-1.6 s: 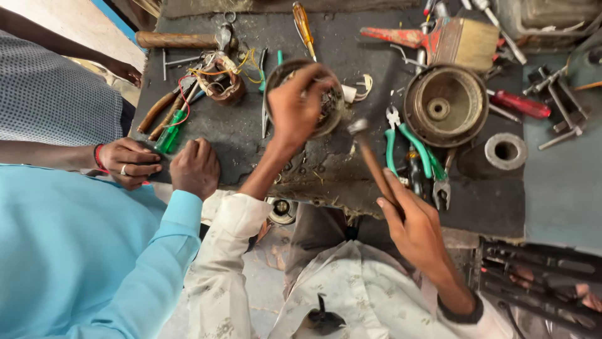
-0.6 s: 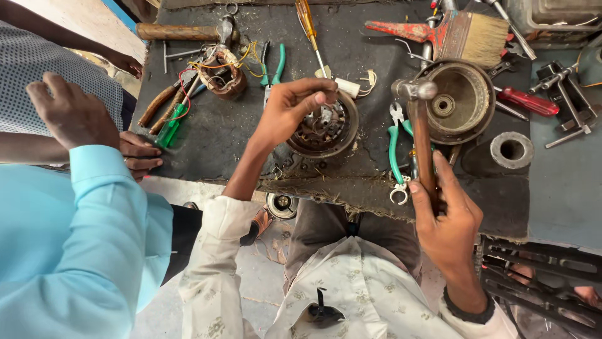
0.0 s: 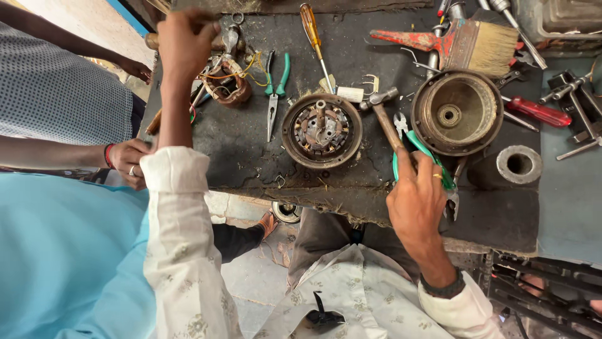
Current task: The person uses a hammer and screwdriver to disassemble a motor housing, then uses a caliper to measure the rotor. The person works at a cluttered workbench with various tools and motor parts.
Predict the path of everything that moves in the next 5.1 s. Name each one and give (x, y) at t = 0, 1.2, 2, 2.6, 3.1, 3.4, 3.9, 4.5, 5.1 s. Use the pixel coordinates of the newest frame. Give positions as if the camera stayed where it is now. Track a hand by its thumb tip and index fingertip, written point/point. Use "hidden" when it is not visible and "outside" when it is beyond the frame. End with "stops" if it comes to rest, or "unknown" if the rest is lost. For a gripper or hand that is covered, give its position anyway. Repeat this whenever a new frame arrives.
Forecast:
large hammer with thick wooden handle: (196, 41) (199, 29) (313, 16) (383, 167) (401, 154) (450, 134) (477, 122) (483, 120) (413, 143)
copper-wound motor core with shaft: (321, 129) (321, 129) (321, 129) (321, 129) (324, 125) (330, 96) (324, 90) (325, 87) (331, 91)
shallow round motor housing cover: (322, 131) (322, 131) (322, 131) (322, 131) (326, 126) (326, 98) (322, 92) (320, 89) (327, 92)
left hand: (216, 25)/(212, 18) (228, 40)/(217, 30) (275, 35)/outside (354, 118)/(379, 108) (342, 66)/(338, 103) (304, 23)/(313, 67) (297, 10)/(306, 49) (305, 16)/(313, 55) (310, 26)/(319, 65)
right hand: (402, 180)/(401, 147) (395, 188)/(398, 176) (384, 173)/(446, 133) (381, 212)/(369, 187) (393, 187)/(401, 167) (422, 165)/(437, 152) (436, 154)/(452, 144) (432, 145)/(446, 137) (394, 167)/(413, 162)

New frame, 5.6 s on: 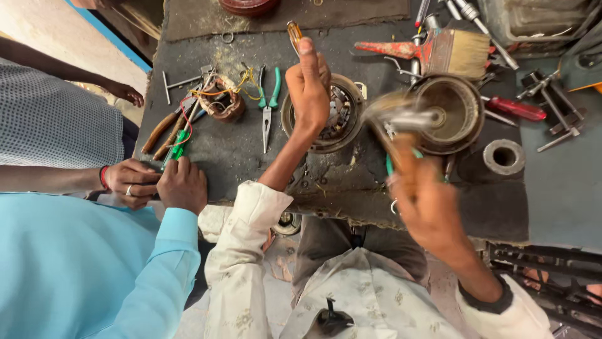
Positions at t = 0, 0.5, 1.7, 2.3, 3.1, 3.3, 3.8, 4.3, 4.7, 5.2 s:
large hammer with thick wooden handle: (406, 155) (422, 151) (385, 173) (411, 160) (430, 155) (398, 169) (406, 168) (393, 187) (391, 187) (388, 178)
copper-wound motor core with shaft: (326, 112) (324, 112) (305, 109) (321, 120) (322, 118) (314, 122) (317, 116) (322, 132) (311, 116) (321, 125)
shallow round motor housing cover: (323, 114) (322, 115) (310, 108) (321, 122) (320, 118) (314, 124) (318, 118) (320, 133) (317, 111) (321, 123)
left hand: (303, 54)/(314, 89) (305, 57)/(311, 91) (318, 59)/(318, 96) (308, 56)/(313, 92) (308, 59)/(317, 95) (308, 54)/(318, 86) (316, 46)/(320, 88) (313, 52)/(316, 92) (313, 53)/(322, 93) (337, 67)/(333, 97)
right hand: (392, 178)/(412, 175) (404, 174)/(416, 160) (382, 200)/(398, 199) (404, 191)/(420, 193) (407, 176)/(425, 168) (394, 198)/(402, 190) (400, 196)/(413, 194) (386, 205)/(403, 192) (383, 211)/(397, 195) (387, 200)/(410, 191)

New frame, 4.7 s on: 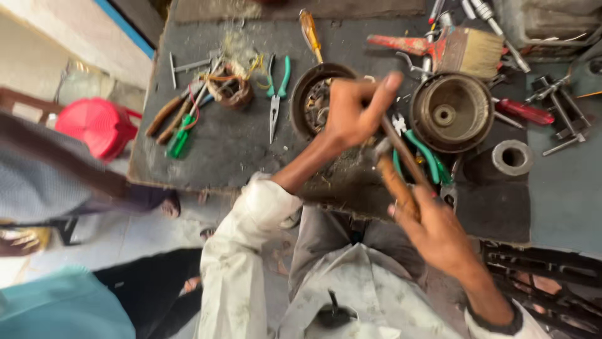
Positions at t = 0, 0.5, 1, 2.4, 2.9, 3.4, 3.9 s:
large hammer with thick wooden handle: (395, 184) (393, 174) (426, 158) (382, 184) (396, 179) (415, 176) (406, 174)
copper-wound motor core with shaft: (325, 105) (336, 112) (330, 131) (324, 111) (324, 108) (353, 112) (347, 109)
shallow round motor housing cover: (328, 102) (332, 112) (328, 131) (322, 111) (330, 106) (345, 114) (341, 111)
left hand: (326, 43)/(331, 85) (350, 58)/(342, 89) (338, 67)/(335, 108) (342, 65)/(336, 100) (358, 68)/(347, 100) (363, 72)/(358, 98) (370, 62)/(355, 96)
right hand: (386, 206)/(401, 191) (391, 196)/(414, 188) (411, 194)/(418, 188) (378, 207)/(394, 200) (385, 208)/(404, 205) (412, 196)/(433, 182) (405, 198)/(424, 186)

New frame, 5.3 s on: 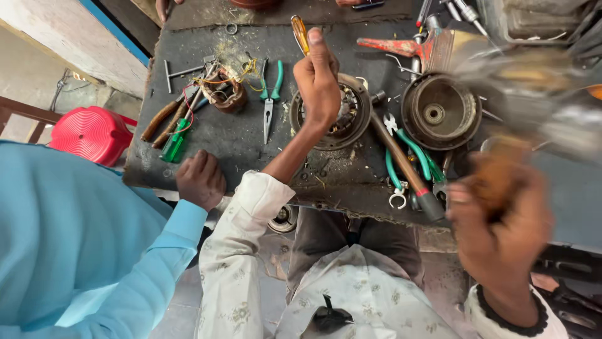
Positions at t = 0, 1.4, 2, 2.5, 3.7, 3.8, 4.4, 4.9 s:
large hammer with thick wooden handle: (508, 155) (475, 163) (473, 164) (586, 182) (550, 190) stops
copper-wound motor core with shaft: (333, 110) (333, 111) (322, 79) (326, 90) (349, 148) (348, 149) (355, 142) (357, 147)
shallow round motor housing cover: (329, 112) (330, 114) (310, 101) stops
left hand: (311, 38)/(320, 76) (314, 35)/(324, 75) outside/(265, 28) (238, 10)/(270, 40) (278, 83)/(305, 90) (280, 94)/(297, 92) (345, 153)/(336, 137) (344, 161)/(334, 145)
right hand: (457, 180)/(480, 159) (428, 181)/(446, 173) (453, 191)/(478, 166) (548, 209)/(580, 207) (329, 178)/(377, 117) (329, 176)/(374, 117) (340, 161)/(380, 124) (338, 168)/(379, 128)

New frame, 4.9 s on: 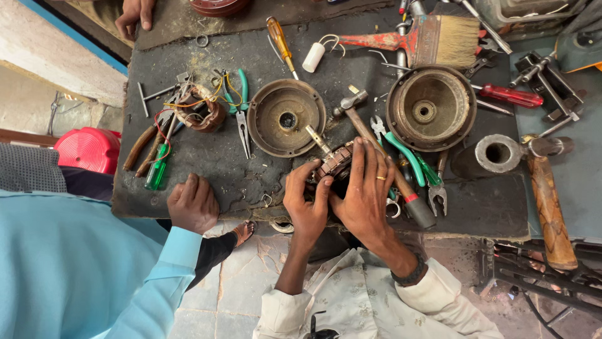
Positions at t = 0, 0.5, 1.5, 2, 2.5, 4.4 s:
metal bearing puller: (549, 88) (549, 88) (549, 88) (549, 88) (548, 78) (542, 160)
left hand: (327, 178)/(315, 163) (331, 179)/(314, 159) (322, 171)/(306, 154) (322, 173)/(308, 157) (328, 178)/(297, 157) (372, 213)/(373, 188)
right hand: (324, 184)/(360, 141) (326, 183)/(358, 145) (324, 189)/(359, 144) (549, 126)/(591, 105) (535, 90)/(560, 79) (514, 197)/(559, 175)

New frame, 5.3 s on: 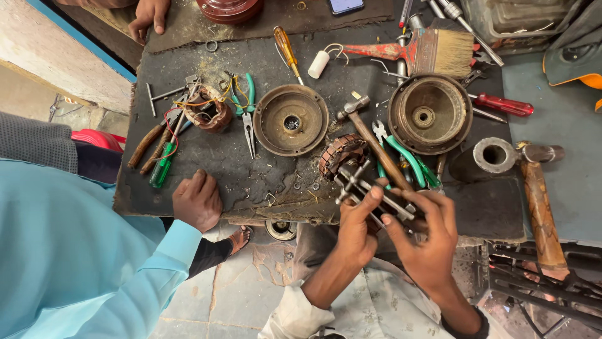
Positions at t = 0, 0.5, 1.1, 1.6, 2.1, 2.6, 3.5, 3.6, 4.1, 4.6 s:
left hand: (376, 189)/(383, 182) (360, 174)/(379, 167) (371, 168)/(388, 165) (362, 163)/(383, 162) (363, 162)/(384, 161) (362, 166)/(383, 166) stops
right hand: (386, 219)/(405, 193) (399, 207)/(407, 190) (396, 207)/(408, 183) (412, 221)/(428, 186) (412, 221)/(420, 205) (411, 227)/(418, 207) (408, 236)/(411, 227) (404, 236)/(407, 226) (399, 234)/(406, 223) (400, 239)/(406, 228)

